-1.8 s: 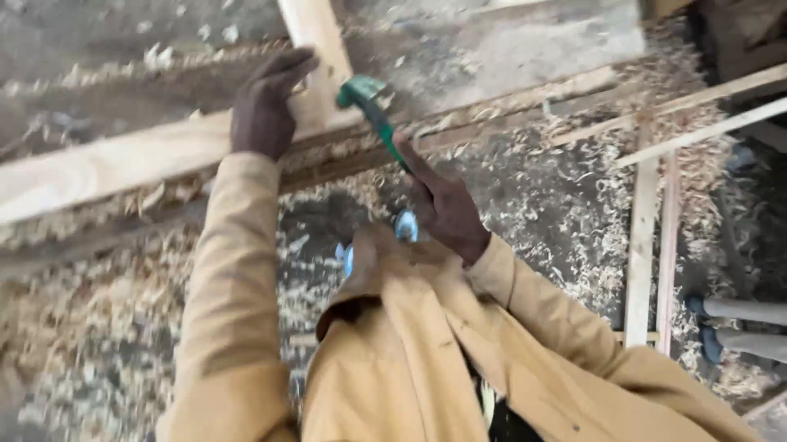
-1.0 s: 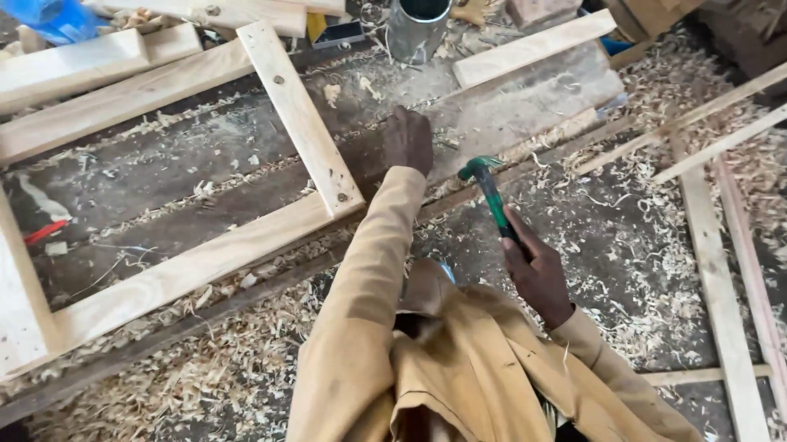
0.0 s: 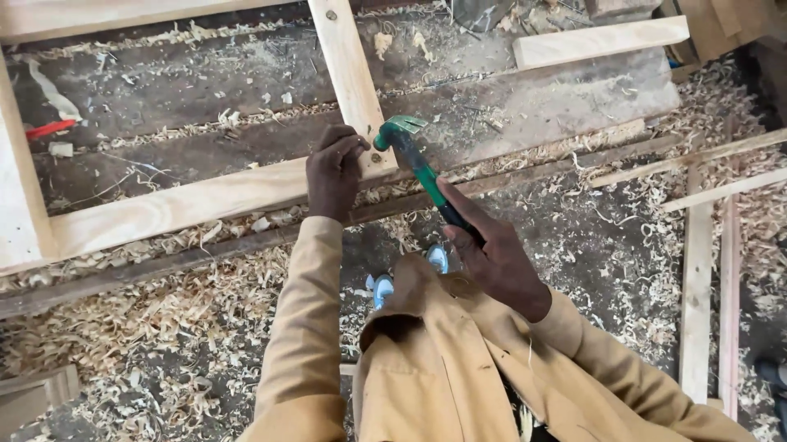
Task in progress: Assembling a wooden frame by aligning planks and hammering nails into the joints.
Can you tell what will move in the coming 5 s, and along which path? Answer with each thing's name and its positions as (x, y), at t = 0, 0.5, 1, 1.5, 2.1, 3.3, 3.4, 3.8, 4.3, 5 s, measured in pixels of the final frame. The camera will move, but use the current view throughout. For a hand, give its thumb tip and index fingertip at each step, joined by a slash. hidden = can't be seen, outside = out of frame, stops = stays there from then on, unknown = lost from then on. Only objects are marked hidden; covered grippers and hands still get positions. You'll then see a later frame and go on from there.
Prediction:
green and black claw hammer: (424, 174) (401, 162) (401, 152) (449, 149) (458, 136) (551, 181) (555, 175) (483, 166) (433, 154) (447, 157)
left hand: (359, 141)/(368, 147) (361, 141)/(368, 148) (361, 141)/(367, 145) (299, 147)/(309, 136) (300, 144)/(312, 131) (478, 107)/(482, 103) (477, 116)/(489, 97) (385, 133)/(388, 131) (384, 133)/(387, 133) (378, 128)/(382, 132)
right hand: (449, 227)/(439, 184) (432, 215)/(419, 178) (432, 214)/(429, 169) (437, 220)/(435, 176) (457, 213)/(470, 179) (552, 223)/(559, 189) (555, 221)/(562, 188) (500, 215)/(496, 181) (459, 207)/(448, 169) (466, 210)/(465, 168)

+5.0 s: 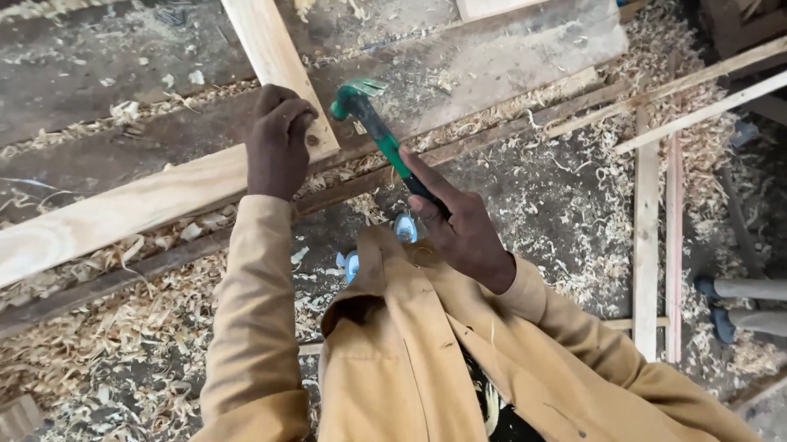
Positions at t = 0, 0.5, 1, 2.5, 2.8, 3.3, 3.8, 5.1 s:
green and black claw hammer: (386, 142) (368, 130) (418, 116) (385, 143) (451, 158) (489, 154) (433, 153) (371, 154)
left hand: (308, 111)/(314, 115) (308, 117)/(317, 120) (265, 122)/(286, 101) (267, 108)/(282, 88) (345, 71)/(352, 72) (398, 54)/(394, 44) (266, 133)/(278, 133) (266, 142)/(283, 147)
right hand: (414, 202)/(408, 152) (401, 194)/(394, 147) (419, 195)/(421, 150) (410, 188)/(399, 150) (470, 199)/(464, 167) (501, 197)/(500, 166) (454, 198)/(445, 163) (405, 214)/(391, 176)

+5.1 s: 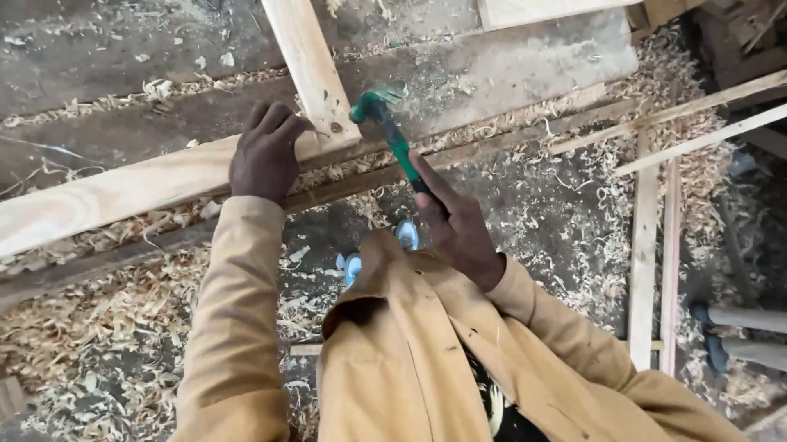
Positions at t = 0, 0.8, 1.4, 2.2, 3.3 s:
green and black claw hammer: (398, 144) (376, 154) (406, 150) (394, 143) (412, 134)
small steel nail: (318, 133) (318, 129) (335, 119) (339, 116) (336, 122)
left hand: (296, 129)/(311, 135) (293, 141)/(312, 137) (310, 120)/(318, 118) (314, 119)/(320, 114) (314, 123)/(327, 125)
right hand: (426, 204)/(416, 166) (402, 212)/(397, 172) (427, 204)/(424, 158) (424, 193)/(421, 169) (435, 205)/(437, 163)

